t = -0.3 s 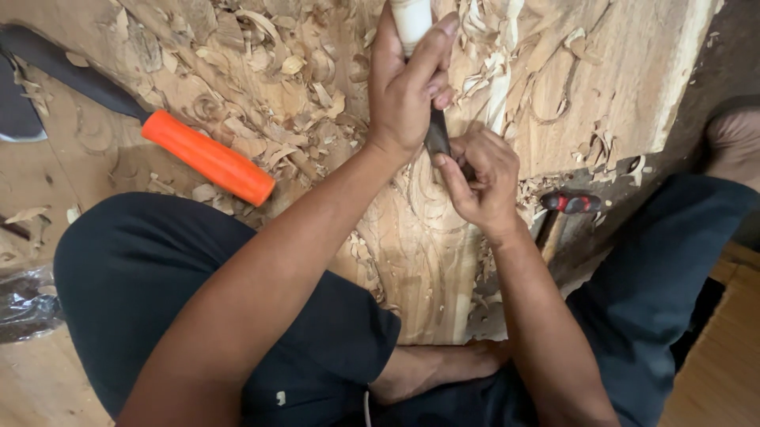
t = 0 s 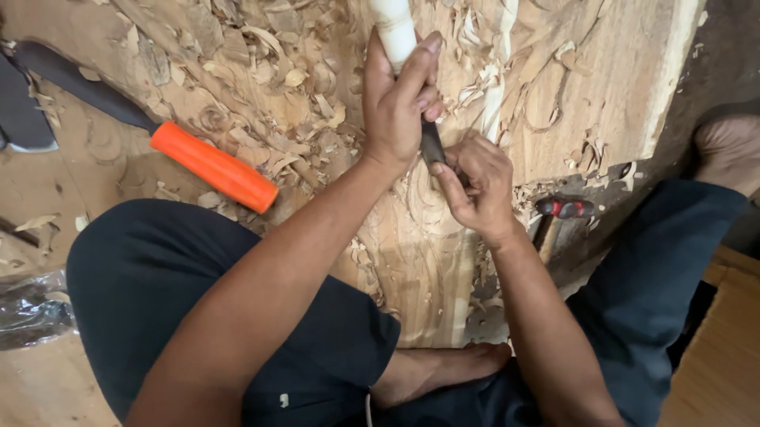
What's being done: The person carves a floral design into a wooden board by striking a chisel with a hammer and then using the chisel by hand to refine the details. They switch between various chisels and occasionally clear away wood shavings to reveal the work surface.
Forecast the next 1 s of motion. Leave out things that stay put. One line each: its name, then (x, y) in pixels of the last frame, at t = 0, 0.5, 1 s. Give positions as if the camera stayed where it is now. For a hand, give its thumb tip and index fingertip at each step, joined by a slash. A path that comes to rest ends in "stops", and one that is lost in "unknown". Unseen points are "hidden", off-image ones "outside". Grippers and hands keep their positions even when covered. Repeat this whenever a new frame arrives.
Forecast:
right hand: (433, 163)/(445, 166) (429, 162)/(446, 169) (442, 183)/(462, 187)

